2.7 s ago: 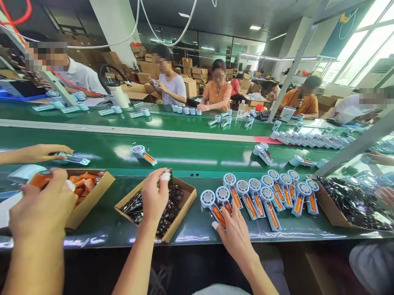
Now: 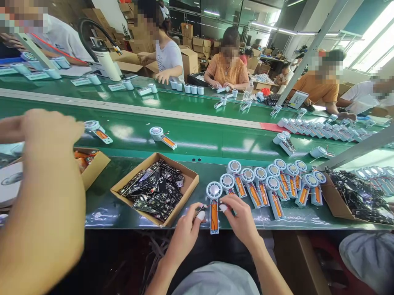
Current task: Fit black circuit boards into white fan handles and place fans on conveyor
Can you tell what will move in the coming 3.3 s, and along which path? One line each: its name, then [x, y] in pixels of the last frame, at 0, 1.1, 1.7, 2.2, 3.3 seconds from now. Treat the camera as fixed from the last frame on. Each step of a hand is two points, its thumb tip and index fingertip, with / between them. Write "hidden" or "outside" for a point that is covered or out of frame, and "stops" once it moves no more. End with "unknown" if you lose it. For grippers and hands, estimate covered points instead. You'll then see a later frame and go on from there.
right hand: [225, 205]/[218, 201] [213, 204]/[206, 205] [212, 203]/[209, 208] [213, 204]/[206, 203] [214, 202]/[209, 200]

